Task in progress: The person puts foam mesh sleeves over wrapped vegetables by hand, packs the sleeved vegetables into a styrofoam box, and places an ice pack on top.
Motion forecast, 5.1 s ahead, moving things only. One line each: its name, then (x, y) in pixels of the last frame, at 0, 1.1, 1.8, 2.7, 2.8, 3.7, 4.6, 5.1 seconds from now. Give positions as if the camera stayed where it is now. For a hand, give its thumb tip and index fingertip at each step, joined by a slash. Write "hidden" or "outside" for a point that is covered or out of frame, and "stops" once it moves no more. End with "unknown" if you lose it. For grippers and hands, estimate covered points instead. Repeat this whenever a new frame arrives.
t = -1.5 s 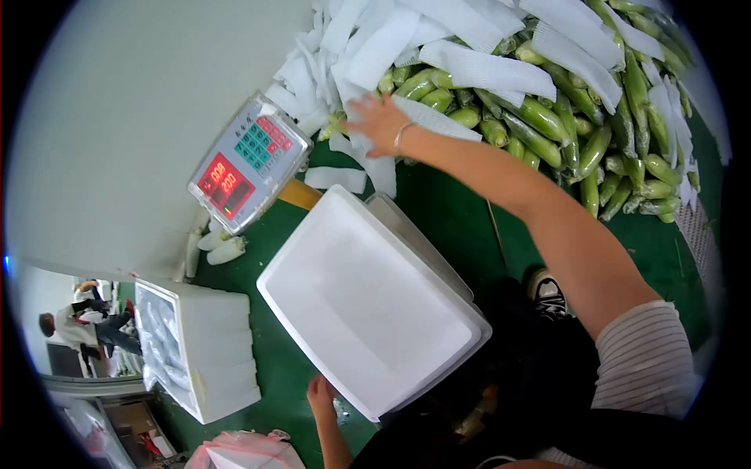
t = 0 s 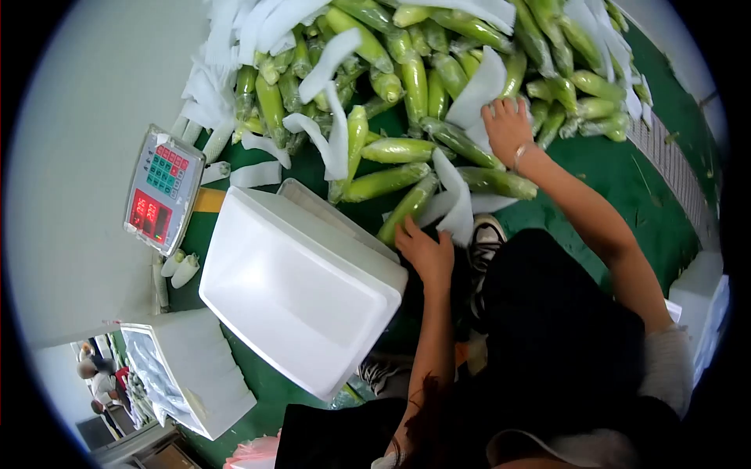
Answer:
white styrofoam packing box: (300, 291) (250, 289) (255, 284) (273, 290) stops
digital platform scale: (163, 190) (161, 195) (159, 210) stops
wrapped green vegetable: (407, 209) (407, 209) (407, 209) (407, 209) (407, 209) (407, 209) (435, 211) (418, 258)
white foam mesh sleeve: hidden (438, 152) (484, 146) (441, 164) (415, 226) (425, 232) (434, 210) (417, 256)
white foam mesh sleeve: hidden hidden hidden (457, 135) (457, 135) (457, 135) (457, 135) (441, 124)
left hand: (438, 233)/(410, 217) (297, 343)/(297, 333) (299, 340)/(270, 327) (343, 298)/(300, 284) (344, 266)/(328, 252) (395, 226)/(390, 234) (408, 230)/(411, 220) (444, 290)/(411, 279)
right hand: (486, 137)/(483, 120) (308, 230)/(328, 233) (487, 196)/(471, 166) (499, 118)/(489, 110) (440, 158)/(430, 156) (414, 237)/(415, 229) (447, 236)/(437, 228) (442, 110)/(429, 87)

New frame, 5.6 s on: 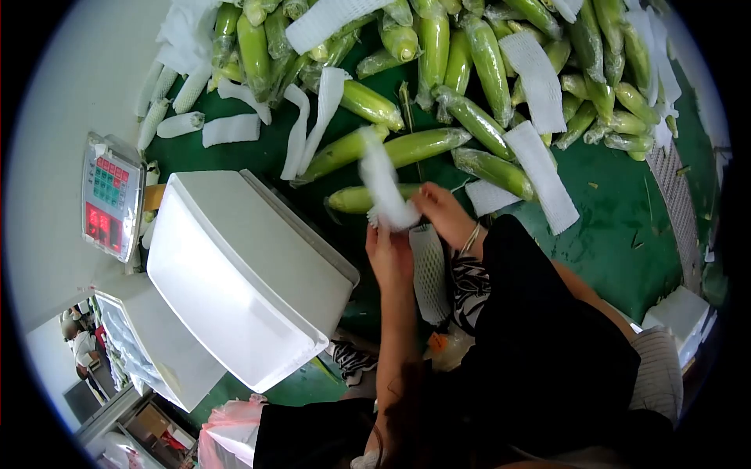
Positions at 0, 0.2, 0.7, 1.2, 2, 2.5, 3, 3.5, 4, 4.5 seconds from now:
wrapped green vegetable: (361, 198) (361, 198) (369, 197) (364, 216) (405, 196) (414, 208) (399, 221) (381, 237) stops
white foam mesh sleeve: (385, 185) (400, 195) (445, 215) (442, 229) (404, 198) (417, 208) (416, 213) stops
wrapped green vegetable: (422, 147) (422, 147) (422, 147) (422, 147) (422, 147) (422, 147) (422, 147) (422, 147) (397, 159) (369, 176)
white foam mesh sleeve: (324, 115) (324, 115) (324, 115) (324, 115) (324, 115) (346, 115) (388, 212) (455, 132) (474, 178) (415, 203)
left hand: (382, 219)/(384, 208) (396, 209)/(399, 202) (400, 210)/(407, 209) (395, 209)/(404, 212) (356, 196)/(346, 195) (408, 216)/(386, 203) (415, 166)/(413, 153) (399, 147)/(397, 138) (427, 147)/(451, 147) (362, 158)/(375, 160)
right hand: (410, 199)/(409, 208) (420, 169)/(420, 178) (418, 193)/(428, 181) (418, 206)/(423, 205) (401, 216)/(403, 212) (307, 152)/(290, 147) (421, 163)/(417, 153) (440, 108)/(434, 117) (443, 148)/(450, 142) (380, 144)/(398, 154)

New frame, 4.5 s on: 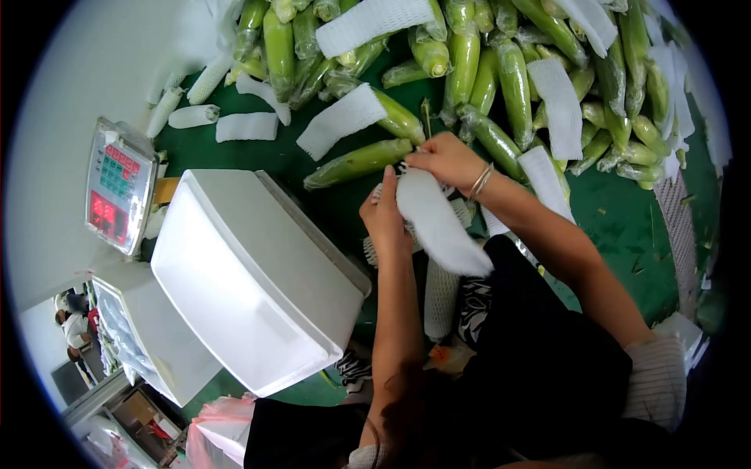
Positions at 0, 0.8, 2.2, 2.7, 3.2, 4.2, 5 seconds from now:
wrapped green vegetable: (393, 191) (405, 206) (413, 194) stops
white foam mesh sleeve: (439, 223) (406, 205) (413, 194) stops
wrapped green vegetable: (358, 163) (358, 163) (385, 200) (356, 141) (357, 140) (294, 171) (294, 171)
white foam mesh sleeve: (340, 121) (323, 133) (338, 195) (355, 146) (356, 140) (294, 171) (294, 171)
wrapped green vegetable: (399, 117) (399, 117) (399, 117) (399, 117) (399, 117) (384, 115) (410, 125)
white foam mesh sleeve: (373, 23) (373, 23) (373, 23) (373, 23) (330, 54) (438, 163) (408, 132)
left hand: (387, 172)/(400, 175) (407, 194)/(412, 192) (366, 177)/(370, 162) (321, 158)/(330, 149) (375, 144)/(341, 150) (380, 132)/(389, 127) (371, 126)/(373, 121)
right hand: (406, 159)/(422, 170) (358, 112)/(370, 90) (345, 140)/(365, 136) (381, 163)/(388, 162) (335, 57)/(312, 32) (428, 120)/(433, 120) (410, 133)/(407, 144)

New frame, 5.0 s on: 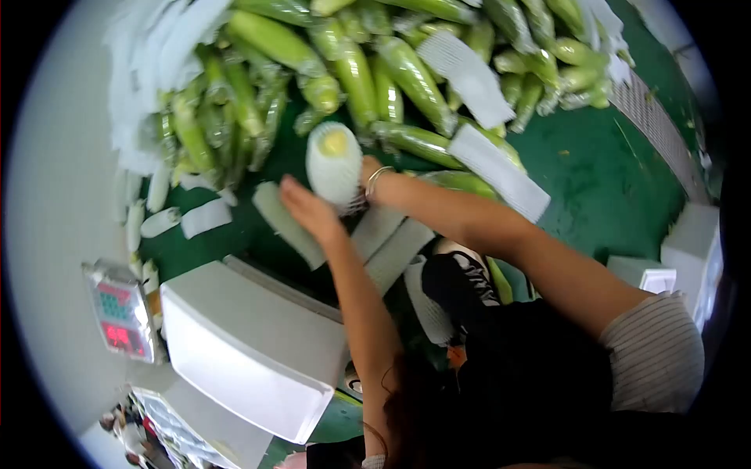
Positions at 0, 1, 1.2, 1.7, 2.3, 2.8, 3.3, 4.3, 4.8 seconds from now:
wrapped green vegetable: (334, 162) (279, 239) stops
white foam mesh sleeve: (334, 170) (279, 239) stops
wrapped green vegetable: (460, 184) (460, 184) (460, 184) (450, 190) (388, 175) (316, 232) (357, 231) stops
white foam mesh sleeve: (499, 171) (543, 206) (506, 194) (514, 245) (394, 176) (316, 232) (357, 231) stops
wrapped green vegetable: (420, 143) (420, 143) (420, 143) (420, 143) (420, 143) (420, 143) (420, 143) (418, 209) (420, 160)
white foam mesh sleeve: (446, 214) (446, 214) (446, 214) (446, 214) (446, 214) (494, 185) (490, 178) (462, 252) (420, 168)
left hand: (291, 186)/(296, 178) (476, 192)/(476, 188) (465, 196)/(462, 200) (465, 205)/(479, 205) (394, 173)/(384, 168) (339, 241)/(298, 241) (434, 159)/(429, 145) (425, 205)/(448, 188) (386, 180)/(390, 193)
right hand: (337, 170)/(341, 179) (512, 179)/(502, 176) (513, 173)/(507, 170) (484, 203)/(486, 193) (427, 159)/(429, 174) (461, 217)/(447, 211) (449, 156)/(445, 145) (442, 194)/(450, 193) (425, 176)/(419, 153)

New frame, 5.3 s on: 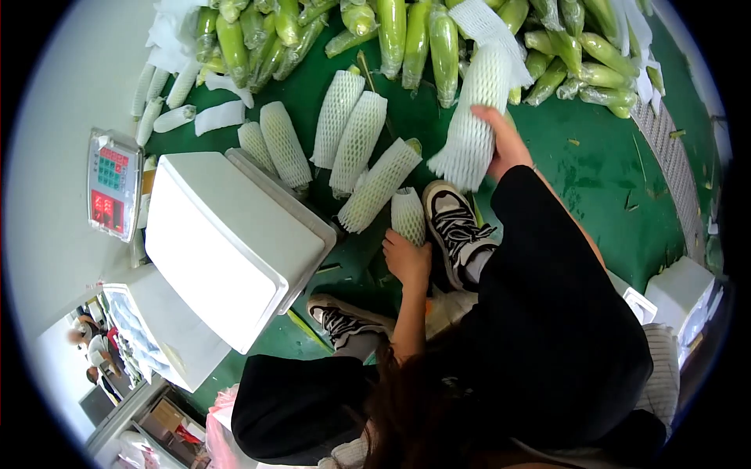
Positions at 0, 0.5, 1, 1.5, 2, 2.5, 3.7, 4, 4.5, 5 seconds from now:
wrapped green vegetable: (407, 217) (378, 164) (412, 163) (184, 277) (199, 255) (199, 255) (199, 255) (199, 255) hidden hidden
white foam mesh sleeve: (407, 217) (378, 164) (412, 163) (181, 276) (199, 255) (199, 255) (199, 255) (199, 255) hidden hidden
wrapped green vegetable: (337, 117) (337, 117) (337, 117) (337, 117) (337, 117) (337, 117) (364, 120) (369, 106) (144, 251) (185, 221)
white foam mesh sleeve: (337, 117) (337, 117) (337, 117) (337, 117) (337, 117) (337, 117) (364, 119) (368, 106) (143, 252) (184, 221)
wrapped green vegetable: (255, 145) (255, 145) (255, 145) (255, 145) (255, 145) (255, 145) hidden hidden (146, 296) (187, 283)
white foam mesh sleeve: (255, 145) (255, 145) (255, 145) (255, 145) (255, 145) (255, 145) hidden hidden (146, 296) (187, 283)
wrapped green vegetable: (285, 144) (285, 144) (285, 144) (285, 144) (285, 144) (283, 144) (331, 125) (305, 78) (165, 269) (205, 247)
white foam mesh sleeve: (285, 144) (285, 144) (285, 144) (285, 144) (285, 144) (283, 144) (331, 125) (305, 78) (162, 266) (203, 246)
wrapped green vegetable: (475, 117) (407, 196) (490, 131) (186, 258) (207, 234) (207, 234) (207, 234) (207, 234) hidden hidden
white foam mesh sleeve: (475, 117) (407, 196) (489, 131) (186, 259) (207, 234) (207, 234) (207, 234) (207, 234) hidden hidden
left hand: (425, 243)/(393, 231) (375, 183)/(354, 155) (413, 222)/(375, 151) (172, 272)/(177, 255) (209, 276)/(197, 264) (260, 294)/(239, 267) (344, 104)/(344, 103) (295, 97)/(292, 61) (168, 311)/(148, 301) (185, 270)/(160, 254)
right hand: (475, 109)/(465, 109) (400, 203)/(392, 194) (451, 200)/(431, 159) (171, 267)/(184, 252) (249, 220)/(229, 191) (289, 151)/(296, 120) (364, 111)/(358, 102) (373, 123)/(360, 88) (159, 255)/(138, 294) (193, 237)/(162, 222)

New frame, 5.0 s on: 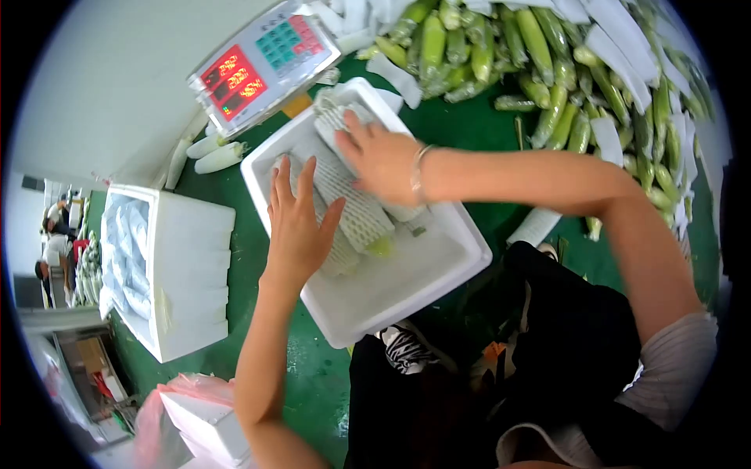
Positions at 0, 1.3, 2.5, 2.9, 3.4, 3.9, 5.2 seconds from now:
wrapped green vegetable: (364, 152) (377, 172) (377, 172) (377, 172) (377, 172) (377, 172) hidden
white foam mesh sleeve: (364, 152) (377, 172) (377, 172) (377, 172) (377, 172) (377, 172) hidden
wrapped green vegetable: (534, 226) (569, 160) (398, 270) (395, 264) stops
white foam mesh sleeve: (534, 226) (569, 160) (398, 270) (395, 264) stops
left hand: (332, 204)/(311, 164) (522, 267)/(506, 183) (347, 274)/(337, 242) (367, 295)/(360, 292) (339, 424)/(342, 425) (234, 377)/(228, 373) (175, 341)/(163, 345)
right hand: (366, 174)/(342, 133) (579, 194)/(561, 182) (409, 280)/(393, 241) (441, 260)/(438, 249) (580, 289)/(578, 270) (492, 313)/(482, 296) (178, 220)/(162, 216)

